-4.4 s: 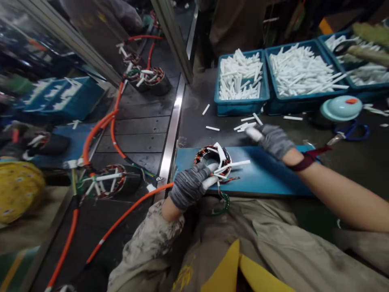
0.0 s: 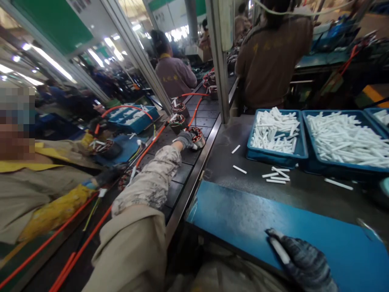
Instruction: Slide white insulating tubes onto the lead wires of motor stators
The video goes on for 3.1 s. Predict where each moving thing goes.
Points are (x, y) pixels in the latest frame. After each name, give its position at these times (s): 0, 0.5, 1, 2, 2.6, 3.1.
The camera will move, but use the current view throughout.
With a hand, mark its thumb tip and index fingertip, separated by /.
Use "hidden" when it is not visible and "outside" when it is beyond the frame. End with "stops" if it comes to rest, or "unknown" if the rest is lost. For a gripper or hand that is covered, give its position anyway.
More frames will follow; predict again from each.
copper-wound stator with orange cable: (196, 138) (206, 179) (264, 241) (247, 218) (223, 218) (222, 221)
left hand: (202, 133)/(198, 129) (206, 191)/(203, 179) (222, 216)/(239, 185) (241, 226)/(234, 207) (243, 229)/(238, 209) (243, 229)/(237, 207)
right hand: (286, 240)/(270, 235) (281, 240)/(268, 233) (285, 208)/(280, 200) (271, 222)/(266, 213) (250, 226)/(250, 230) (265, 237)/(259, 219)

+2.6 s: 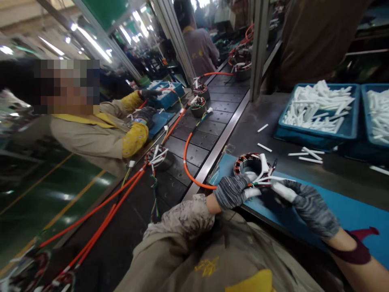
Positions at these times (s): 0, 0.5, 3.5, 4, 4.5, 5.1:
copper-wound stator with orange cable: (250, 170) (248, 174) (168, 148) stops
copper-wound stator with orange cable: (199, 106) (199, 106) hidden hidden hidden (265, 190)
right hand: (271, 187)/(269, 193) (283, 202)/(279, 188) (293, 219)/(283, 212) (290, 217)/(283, 211) (289, 216)/(285, 210) (290, 215)/(281, 202)

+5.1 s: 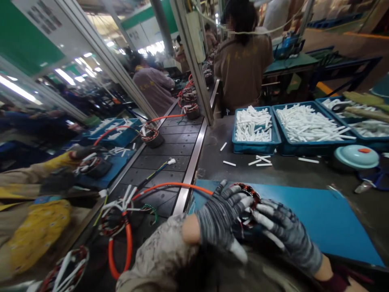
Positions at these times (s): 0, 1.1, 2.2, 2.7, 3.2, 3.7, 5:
copper-wound stator with orange cable: (244, 204) (244, 208) (248, 208) (243, 207) (238, 199) stops
white insulating tube: hidden hidden hidden (266, 166) (265, 167) (283, 194) (265, 196)
left hand: (251, 257)/(253, 201) (239, 205)/(236, 208) (259, 209)/(247, 203) (231, 231)/(242, 196) (239, 222)/(232, 191) (243, 228)/(237, 207) (245, 222)/(247, 212)
right hand: (268, 225)/(256, 215) (245, 207)/(240, 202) (263, 204)/(261, 197) (261, 222)/(262, 208) (265, 166)/(264, 162) (279, 194)/(276, 189) (273, 184)/(273, 179)

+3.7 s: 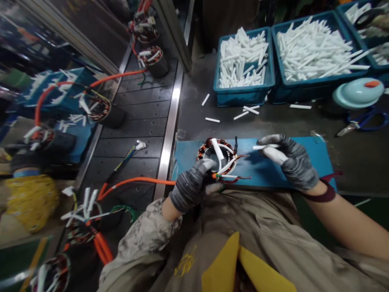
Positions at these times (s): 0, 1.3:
white insulating tube: (264, 147) (244, 151)
left hand: (221, 181)/(216, 164) (224, 176)/(226, 167)
right hand: (260, 147)/(258, 142) (255, 137)/(256, 132)

